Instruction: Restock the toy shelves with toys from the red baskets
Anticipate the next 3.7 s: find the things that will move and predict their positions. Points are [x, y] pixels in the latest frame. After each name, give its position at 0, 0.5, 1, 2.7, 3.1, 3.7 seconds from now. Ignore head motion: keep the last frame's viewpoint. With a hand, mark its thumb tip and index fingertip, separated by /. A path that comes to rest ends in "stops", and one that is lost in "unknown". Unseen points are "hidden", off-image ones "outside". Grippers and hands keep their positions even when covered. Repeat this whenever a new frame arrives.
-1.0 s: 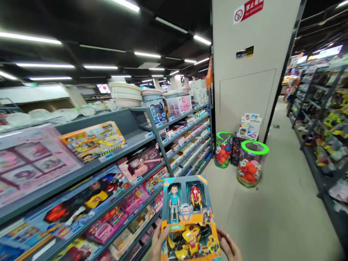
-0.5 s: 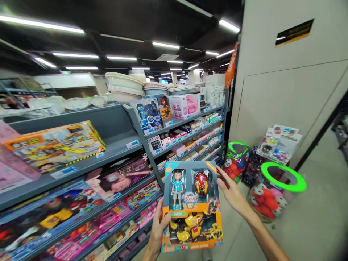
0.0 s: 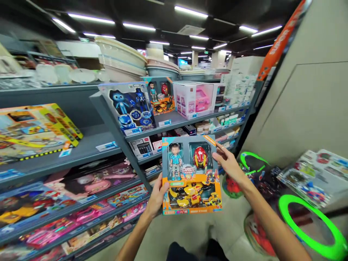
blue and orange robot figure toy box: [190, 175] [181, 95] [171, 69] [168, 100] stops
left hand: [168, 178]/[169, 168] [177, 75]/[161, 62] [165, 48]/[147, 29] unknown
right hand: [212, 152]/[211, 141] [209, 76]/[207, 57] [189, 55]/[186, 33] [182, 86]/[176, 76] [181, 86]/[175, 76] [172, 119]/[170, 119]

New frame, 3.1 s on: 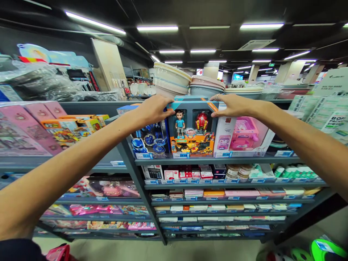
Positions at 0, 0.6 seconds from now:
left hand: [175, 112]/[176, 106] [175, 154]/[174, 152]
right hand: [210, 117]/[207, 102] [189, 154]/[188, 153]

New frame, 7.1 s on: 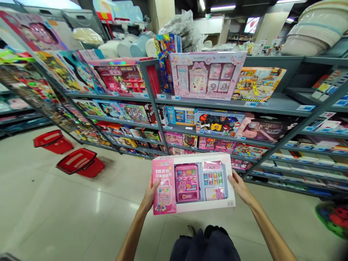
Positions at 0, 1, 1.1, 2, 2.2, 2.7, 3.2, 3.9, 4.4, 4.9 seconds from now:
pink and white vending machine toy box: [193, 183] [176, 121] [175, 119] [176, 113] [177, 116] stops
left hand: [160, 178]/[159, 173] [158, 123]/[156, 115] [156, 120]/[155, 113] [158, 113]/[160, 106] [160, 115]/[162, 109] [163, 115]/[165, 110] [169, 114]/[170, 109] [162, 124]/[163, 125] unknown
right hand: [228, 175]/[224, 166] [193, 125]/[195, 113] [191, 123]/[192, 112] [191, 118]/[193, 107] [191, 120]/[193, 111] [192, 119]/[194, 114] [188, 115]/[188, 111] [166, 125]/[167, 125] stops

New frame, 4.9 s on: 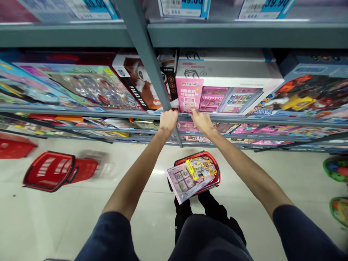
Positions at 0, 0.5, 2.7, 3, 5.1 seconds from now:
pink and white vending machine toy box: [226, 94] [225, 96] [218, 100] stops
yellow construction track toy box: [202, 169] [202, 169] [201, 167] [201, 172] outside
left hand: [176, 117]/[175, 117] [197, 95]/[198, 75] unknown
right hand: [192, 117]/[192, 112] [253, 95]/[261, 74] [193, 171]/[194, 172] [201, 179]/[201, 182] unknown

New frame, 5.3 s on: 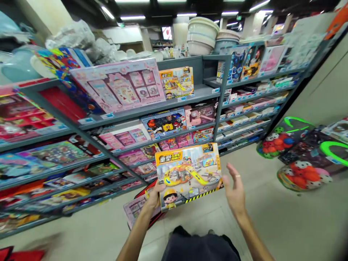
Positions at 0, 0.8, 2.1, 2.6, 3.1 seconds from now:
yellow construction track toy box: [189, 175] [199, 123] [183, 82] [180, 82] [180, 81]
left hand: [164, 187]/[170, 175] [180, 122]/[177, 122] [171, 92]/[167, 85] [172, 94]/[170, 87] [175, 94]/[175, 92]
right hand: [220, 178]/[223, 167] [219, 117]/[220, 115] [194, 84]/[195, 78] [191, 86]/[192, 79] [191, 86]/[191, 82]

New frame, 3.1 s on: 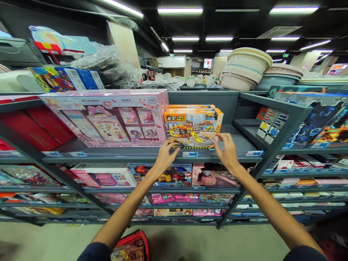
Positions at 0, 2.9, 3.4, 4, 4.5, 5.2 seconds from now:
yellow construction track toy box: [193, 130] hidden hidden [194, 112] stops
yellow construction track toy box: [129, 252] hidden outside outside [189, 196] [195, 125]

